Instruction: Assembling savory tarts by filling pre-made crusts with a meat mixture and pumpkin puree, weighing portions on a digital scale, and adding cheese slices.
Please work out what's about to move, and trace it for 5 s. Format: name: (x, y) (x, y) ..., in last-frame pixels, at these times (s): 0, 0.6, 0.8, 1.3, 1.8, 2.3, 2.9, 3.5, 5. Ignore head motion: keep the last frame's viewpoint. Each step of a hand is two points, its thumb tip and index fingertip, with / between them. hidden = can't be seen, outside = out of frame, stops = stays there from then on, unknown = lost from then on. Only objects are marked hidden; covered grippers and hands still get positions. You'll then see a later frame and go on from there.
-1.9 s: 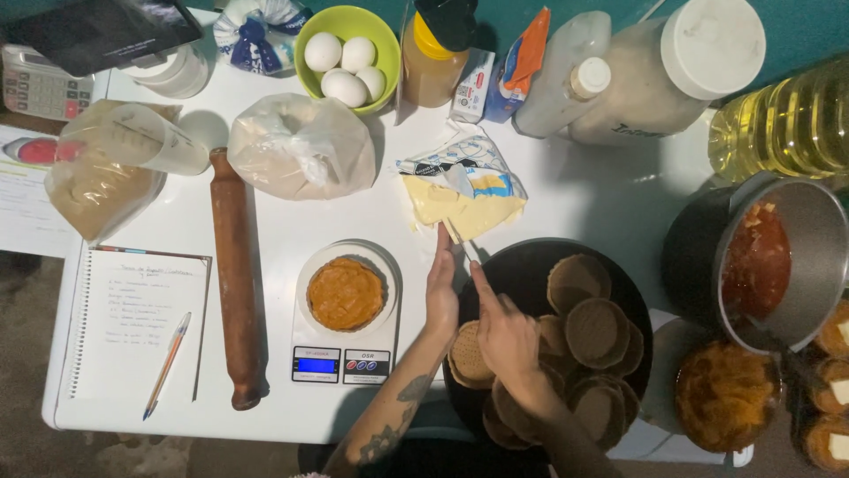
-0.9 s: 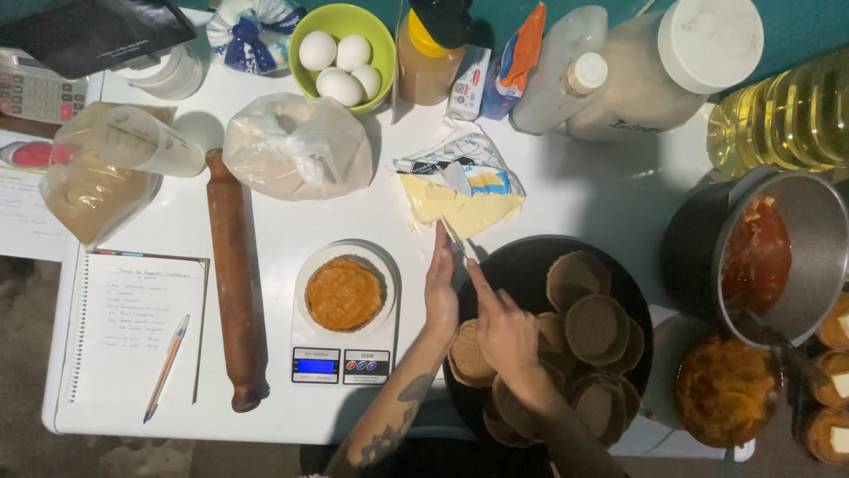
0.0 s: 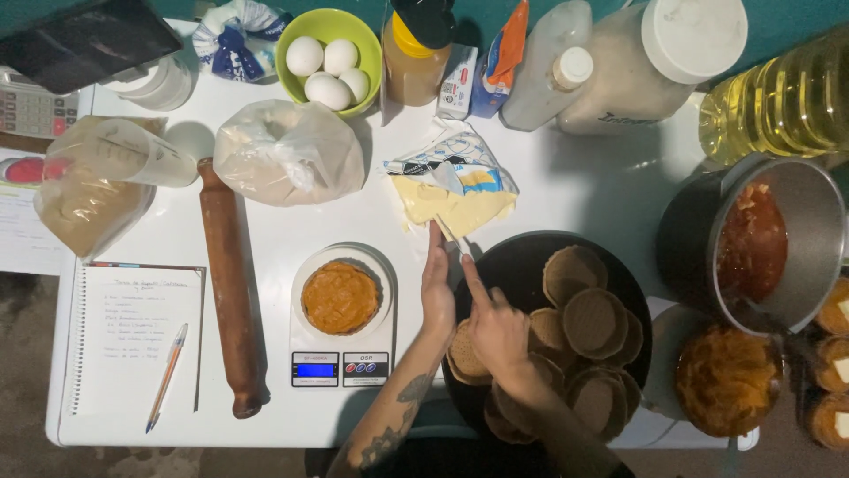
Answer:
blue-handled knife: (466, 251) (463, 252) (461, 250) (465, 248) (477, 265) (473, 290) (473, 342) (448, 290) (443, 291)
cheese slice: hidden hidden hidden hidden (449, 233) (434, 259) (405, 281) (248, 360) (351, 302)
left hand: (435, 248)/(435, 223) (432, 246)/(436, 224) (433, 247)/(437, 223) (432, 245)/(438, 221) (432, 250)/(437, 228) (428, 273)/(427, 251) (407, 299)/(386, 281) (236, 372)/(222, 354) (348, 319)/(333, 282)
right hand: (480, 299)/(469, 257) (481, 300)/(468, 253) (479, 298)/(467, 251) (478, 293)/(470, 247) (485, 296)/(475, 258) (475, 349)/(467, 292) (463, 368)/(474, 327) (417, 343)/(442, 303) (400, 405)/(434, 372)

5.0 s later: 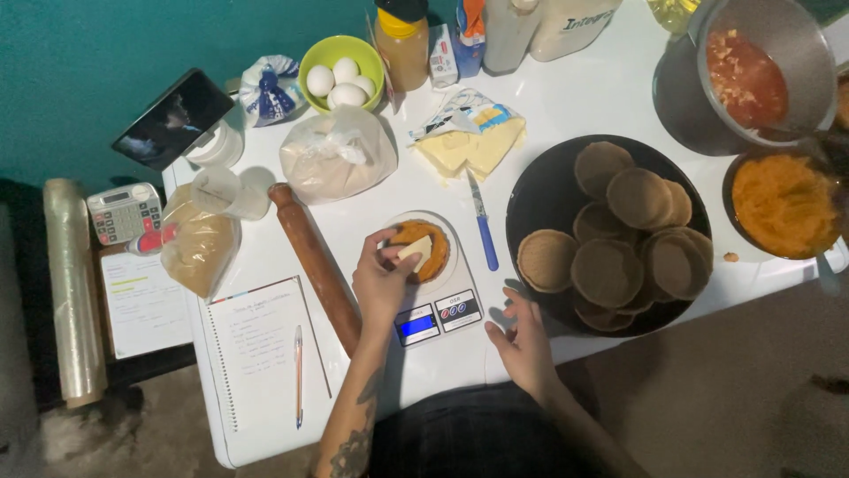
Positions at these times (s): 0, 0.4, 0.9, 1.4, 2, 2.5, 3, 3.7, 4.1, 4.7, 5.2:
cheese slice: (415, 251) (415, 248) (415, 248) (415, 248) (445, 251) (571, 258) (758, 241) outside outside outside outside
pumpkin-topped tart: (419, 252) (419, 252) (419, 252) (419, 252) (452, 254) (580, 261) (768, 243) outside outside outside outside
left hand: (418, 257)/(396, 235) (383, 239)/(343, 218) (284, 306)/(246, 294) (364, 266)/(358, 249) (379, 253)/(398, 241) (497, 234)/(514, 226) (700, 220)/(699, 214) (627, 240)/(628, 245) (602, 267)/(607, 266) (639, 253)/(638, 255) (592, 280)/(583, 276)
right hand: (489, 327)/(506, 291) (485, 320)/(501, 283) (487, 280)/(499, 236) (449, 277)/(450, 200) (450, 296)/(480, 204) (622, 240)/(581, 227) (797, 228)/(760, 220) outside outside outside outside

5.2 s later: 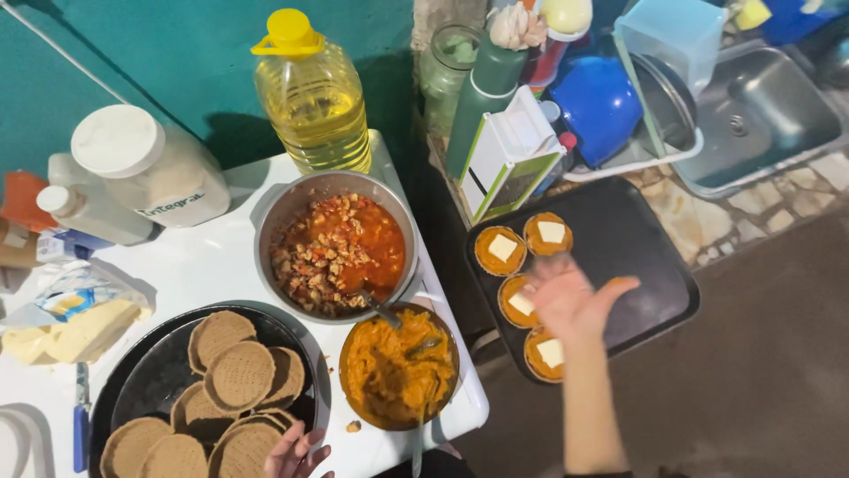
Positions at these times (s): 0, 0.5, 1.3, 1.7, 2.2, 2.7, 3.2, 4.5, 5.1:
brown tart crust: (174, 462) (174, 462) (174, 462) (174, 462) (174, 462) (174, 462) outside (121, 464) outside
left hand: (281, 441)/(301, 425) outside/(200, 472) outside outside outside outside (179, 473)/(184, 475) (96, 472)/(128, 459) outside
right hand: (639, 276)/(563, 276) outside outside outside outside (224, 477)/outside (322, 473)/outside outside outside

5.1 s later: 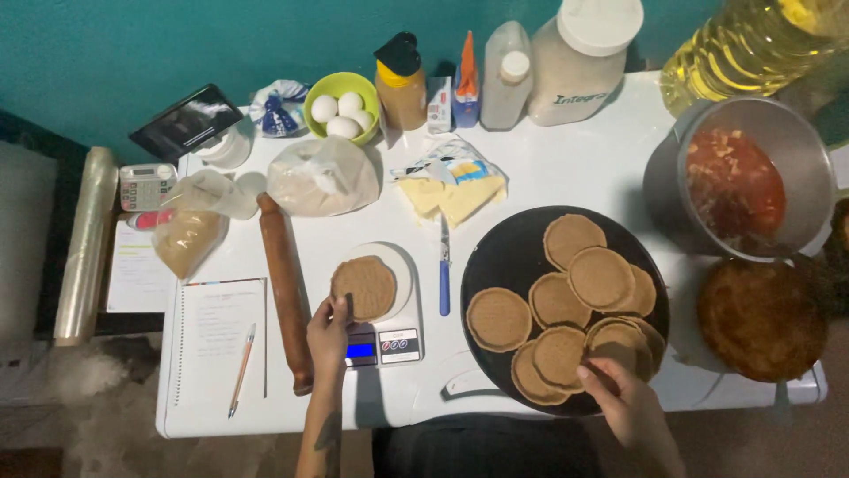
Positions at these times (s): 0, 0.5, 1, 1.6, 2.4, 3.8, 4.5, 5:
brown tart crust: (363, 288) (368, 271) (368, 271) (368, 271) (391, 261) (497, 246) stops
brown tart crust: (600, 278) (600, 278) (600, 278) (600, 278) (600, 278) (572, 258) (556, 242) (570, 284)
left hand: (341, 299)/(340, 296) (355, 344)/(350, 333) (416, 371)/(403, 343) (394, 343)/(373, 326) (395, 278)/(371, 252) (536, 254)/(531, 259) (520, 244)/(514, 249) (545, 259)/(534, 256)
right hand: (582, 368)/(586, 369) (546, 358)/(550, 355) (550, 370)/(561, 359) (570, 377)/(582, 372) (607, 401)/(612, 396) (656, 427)/(656, 418) (656, 413)/(658, 402) (656, 418)/(661, 401)

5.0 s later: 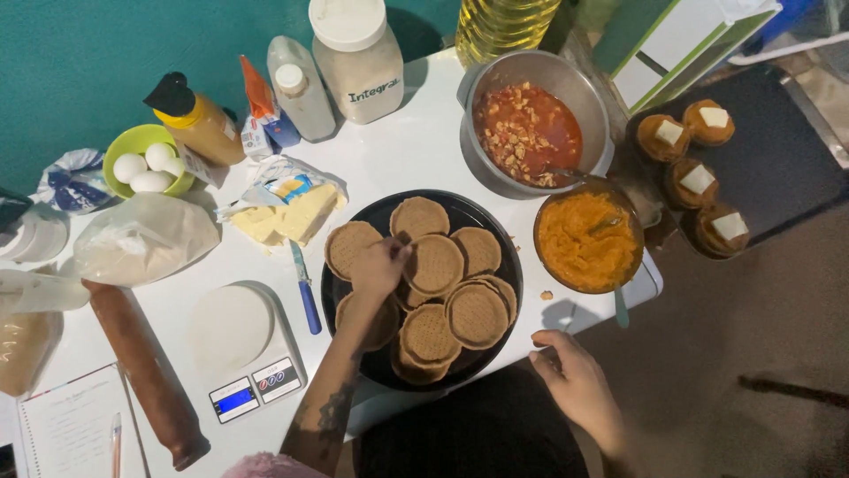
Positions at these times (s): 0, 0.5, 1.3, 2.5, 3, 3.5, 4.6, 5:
brown tart crust: (432, 263) (421, 229) (406, 223) stops
brown tart crust: (478, 251) (478, 251) (469, 244) (231, 332) (231, 332) (231, 332) (207, 333) (327, 362)
left hand: (407, 248)/(399, 247) (396, 222)/(388, 222) (397, 279)/(382, 268) outside unknown
right hand: (534, 355)/(536, 338) (522, 291)/(520, 284) (495, 245)/(501, 245) (331, 414)/(301, 390) (312, 422)/(290, 396) (319, 435)/(298, 412) (434, 399)/(431, 376) (567, 255)/(574, 245)

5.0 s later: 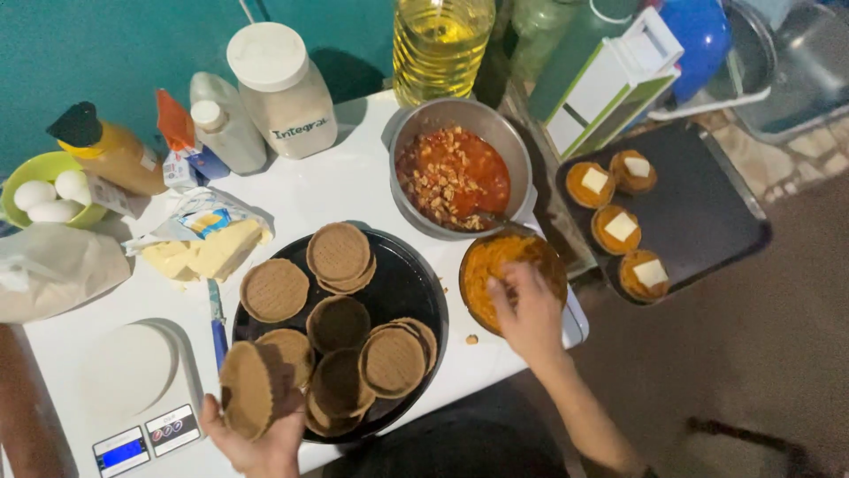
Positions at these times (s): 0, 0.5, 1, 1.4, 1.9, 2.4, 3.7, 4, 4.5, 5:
brown tart crust: (247, 389) (341, 348) (347, 305) (360, 244) (398, 187) (427, 178) (357, 226) (351, 244) (393, 213) (423, 202)
metal spoon: (507, 223) (496, 194) (454, 187) (451, 190) (477, 157) (466, 161) (460, 159) (442, 184) (467, 172) (458, 179)
left hand: (202, 399)/(235, 355) (287, 347)/(328, 303) (291, 292)/(333, 260) (301, 226)/(338, 203) (351, 174)/(390, 159) (380, 162)/(422, 149) (312, 218)/(343, 203) (306, 236)/(335, 220) (352, 206)/(381, 196) (380, 194)/(412, 184)
right hand: (486, 285)/(496, 274) (512, 201)/(512, 201) (467, 190)/(459, 184) (467, 192)/(462, 189) (506, 164)/(498, 158) (501, 178)/(493, 161) (487, 174)/(480, 161) (463, 184)/(454, 181) (499, 177)/(490, 173) (501, 182)/(493, 170)

